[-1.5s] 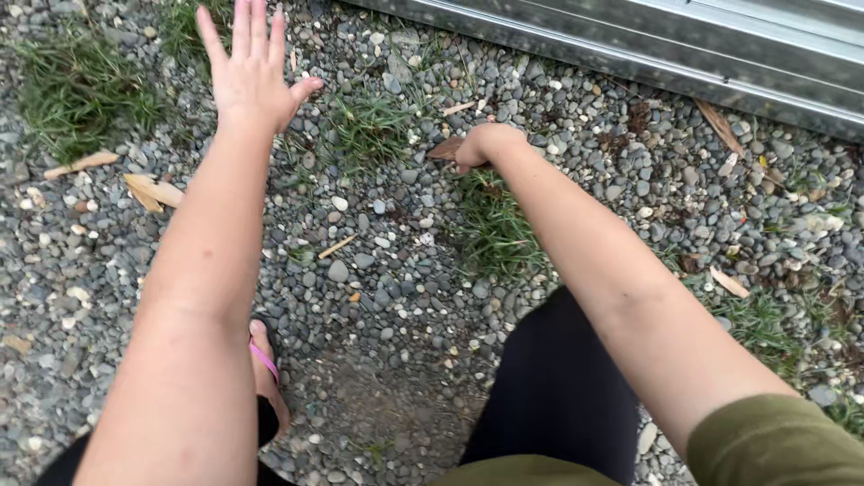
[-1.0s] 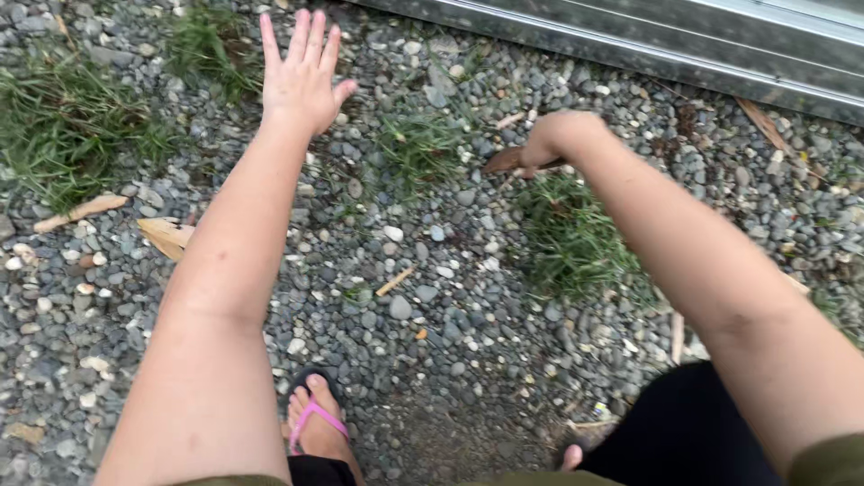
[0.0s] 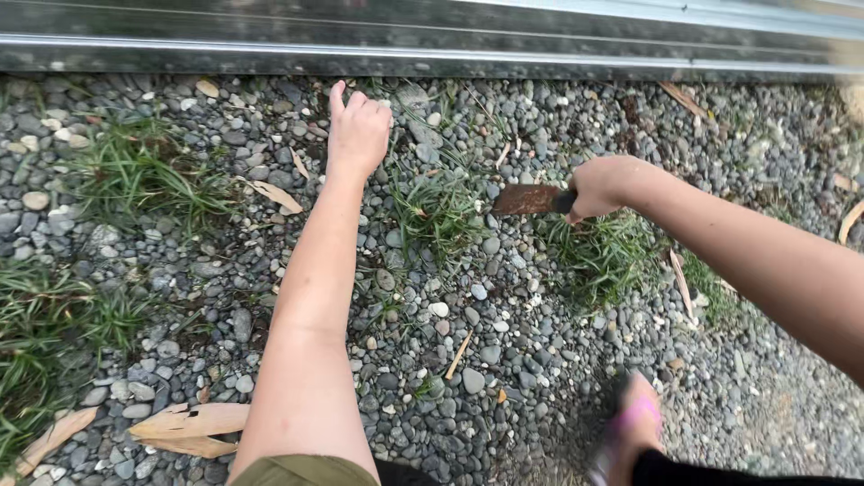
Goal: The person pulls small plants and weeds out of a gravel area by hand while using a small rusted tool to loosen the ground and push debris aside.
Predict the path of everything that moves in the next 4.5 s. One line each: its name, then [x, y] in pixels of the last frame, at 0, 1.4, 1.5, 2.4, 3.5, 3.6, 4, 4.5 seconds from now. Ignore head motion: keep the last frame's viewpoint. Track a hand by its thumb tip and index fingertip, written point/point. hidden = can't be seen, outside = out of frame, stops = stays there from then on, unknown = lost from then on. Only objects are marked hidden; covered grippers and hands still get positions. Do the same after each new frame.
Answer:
rusty blade tool with black handle: [537, 200] [557, 209] [556, 209] [555, 208] [555, 208] [555, 207] [555, 201] [570, 196]
small weed tuft with roots: hidden [426, 98] [429, 94] [421, 97] [421, 121] [424, 121] [405, 77] hidden
left hand: [387, 119]/[385, 113] [446, 137]/[442, 137] [435, 130]/[436, 128] [420, 124]/[416, 125] [415, 130]/[411, 128] [412, 127]/[408, 126] [398, 89]/[385, 92] [410, 196]/[398, 187]
right hand: [572, 221]/[588, 207] [581, 253]/[590, 239] [583, 252]/[590, 239] [590, 248]/[587, 244] [586, 250]/[590, 237] [585, 250]/[589, 238] [595, 238]/[596, 239] [604, 232]/[619, 227]

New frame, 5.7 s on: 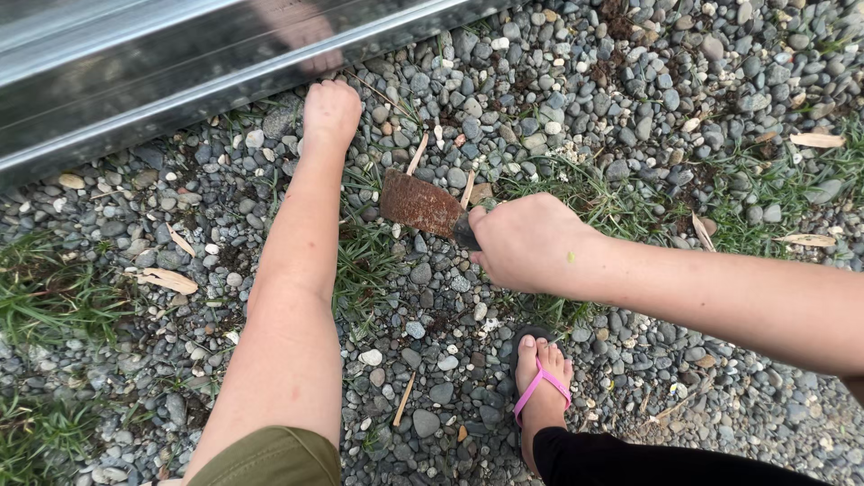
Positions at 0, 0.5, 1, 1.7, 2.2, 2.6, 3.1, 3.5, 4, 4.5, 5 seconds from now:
rusty blade tool with black handle: [435, 211] [441, 216] [479, 213] [520, 203] [529, 204] [527, 200] [492, 209] [496, 232] [511, 249] stops
small narrow dry leaf: [417, 153] [417, 153] [417, 153] [417, 153] [417, 153] [382, 193] [400, 213] stops
left hand: [345, 102]/[340, 100] [332, 119]/[326, 119] [321, 197]/[305, 187] [413, 122]/[412, 117] [405, 131]/[400, 124] [335, 197]/[322, 196] [366, 183]/[365, 172] [370, 180]/[369, 173] [373, 185]/[369, 185] [362, 168]/[364, 152] [374, 192]/[362, 184]
right hand: [477, 262]/[497, 232] [487, 264]/[502, 235] [529, 258]/[551, 234] [561, 251]/[585, 227] [571, 249]/[597, 228] [572, 247]/[591, 223] [538, 256]/[567, 234] [540, 278]/[564, 253] [554, 296]/[575, 268] [549, 296]/[573, 271] [550, 295]/[570, 264]

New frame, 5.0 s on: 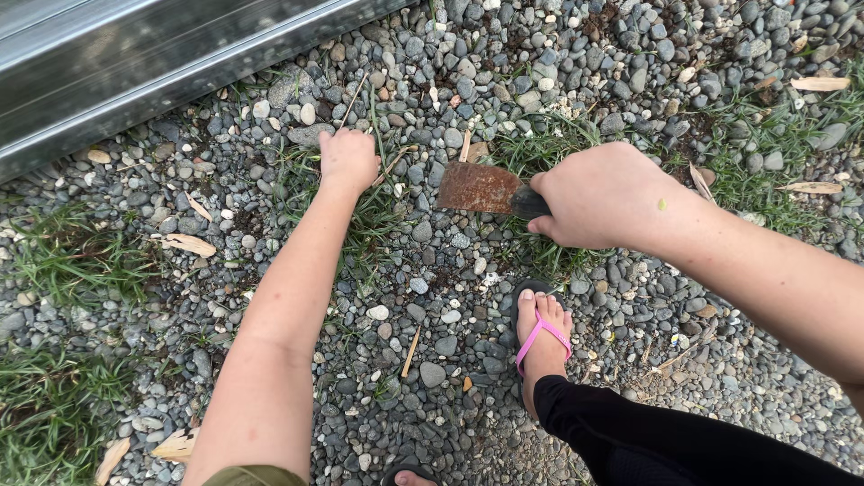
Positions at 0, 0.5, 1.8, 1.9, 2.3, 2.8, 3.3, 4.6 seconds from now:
rusty blade tool with black handle: [494, 192] [484, 187] [489, 188] [486, 182] [460, 192] [461, 191] [485, 198] [445, 170]
bunch of green grass blades: [378, 140] hidden [382, 149] [367, 149] [326, 218] hidden hidden hidden
left hand: [375, 161]/[363, 154] [385, 159]/[376, 158] [372, 158]/[364, 158] [344, 144]/[334, 154] [310, 225]/[303, 232] [383, 150]/[366, 152] [384, 144]/[386, 147] [312, 235]/[292, 241]
right hand: [535, 232]/[556, 203] [529, 225]/[550, 197] [533, 227]/[560, 204] [532, 223]/[558, 202] [510, 229]/[532, 204] [504, 230]/[527, 206] [528, 244]/[551, 215] [504, 217]/[523, 175]

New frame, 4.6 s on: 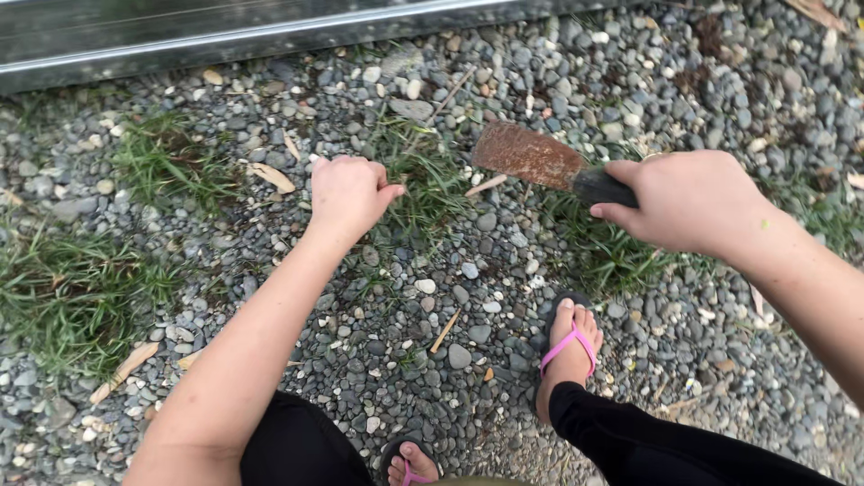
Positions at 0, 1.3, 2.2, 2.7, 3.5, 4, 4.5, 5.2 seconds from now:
rusty blade tool with black handle: [551, 163] [393, 187] [423, 322] [473, 341] [461, 321] [465, 315] stops
small green weed sprig: hidden hidden hidden [379, 267] [373, 251] [364, 263] [377, 248] [382, 243]
left hand: [397, 195]/[376, 196] [223, 276]/[214, 279] [386, 268]/[383, 265] [319, 319]/[313, 312] [371, 262]/[361, 257] [358, 268]/[352, 271] [367, 248]/[366, 245] [381, 254]/[372, 252]
right hand: [598, 215]/[619, 185] [459, 214]/[471, 177] [458, 365]/[482, 347] [521, 376]/[547, 347] [501, 357]/[514, 333] [509, 351]/[521, 324] stops

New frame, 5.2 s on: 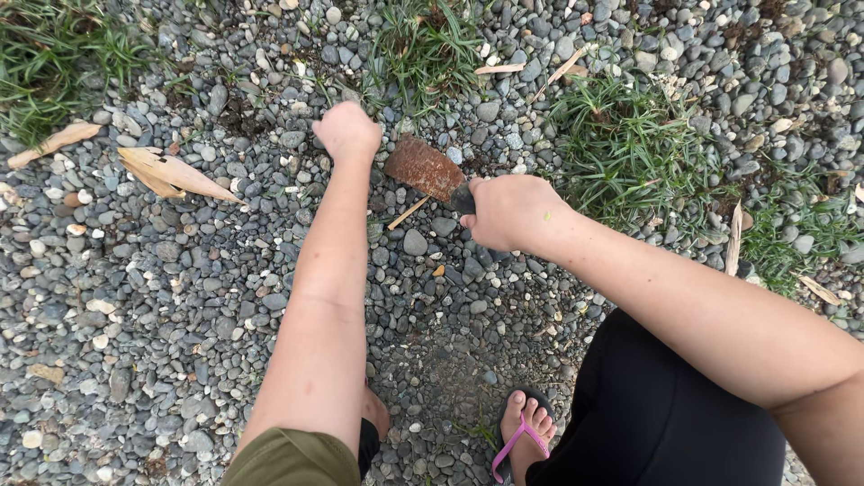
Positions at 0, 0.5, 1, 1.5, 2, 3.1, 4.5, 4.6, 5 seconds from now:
rusty blade tool with black handle: [433, 173] [435, 174] [440, 170] [453, 168] [455, 172] [439, 189] [432, 230] stops
small green weed sprig: [370, 113] [374, 93] hidden hidden hidden hidden hidden hidden hidden
left hand: [366, 128]/[357, 124] [360, 93]/[352, 97] unknown
right hand: [468, 221]/[487, 201] [469, 220]/[489, 200] [468, 213]/[496, 195] [486, 213]/[513, 196] [486, 218]/[512, 199] [472, 216]/[505, 194] [473, 255]/[494, 230] [474, 256]/[495, 230] [476, 261]/[501, 239]

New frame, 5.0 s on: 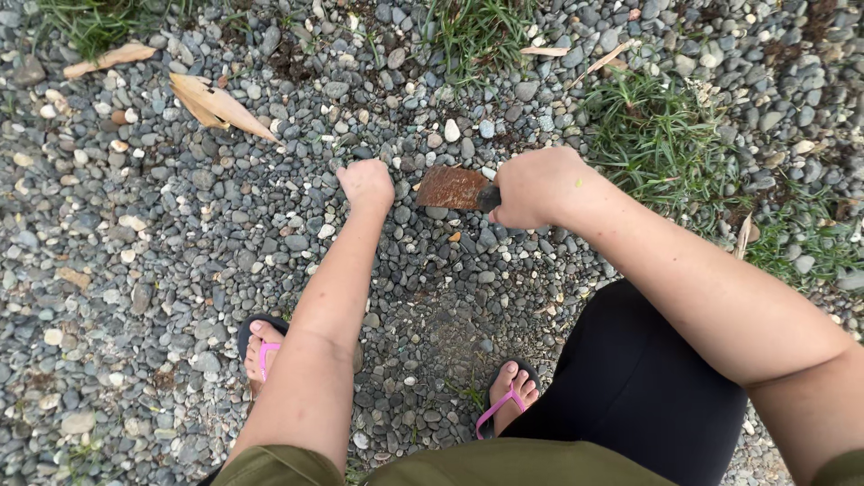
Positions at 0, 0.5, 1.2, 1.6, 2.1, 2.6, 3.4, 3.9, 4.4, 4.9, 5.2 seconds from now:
rusty blade tool with black handle: [460, 190] [466, 192] [495, 132] [444, 112] [364, 120] [331, 99] [282, 89] [233, 162] [246, 145] [166, 320] outside
left hand: [377, 178]/[377, 179] [366, 169]/[357, 170] [406, 53]/[400, 47] [243, 106]/[237, 105] [178, 158]/[167, 165] [197, 171]/[189, 172] [203, 192]/[191, 192] [175, 435]/[168, 436] outside outside outside
right hand: [497, 222]/[524, 207] [503, 228]/[524, 211] [522, 174]/[549, 165] [474, 152]/[502, 138] [388, 156]/[415, 151] [363, 125]/[385, 95] [295, 104]/[339, 82] [248, 158]/[263, 125] [265, 155]/[259, 123] [202, 318]/[189, 279] outside/[213, 468]

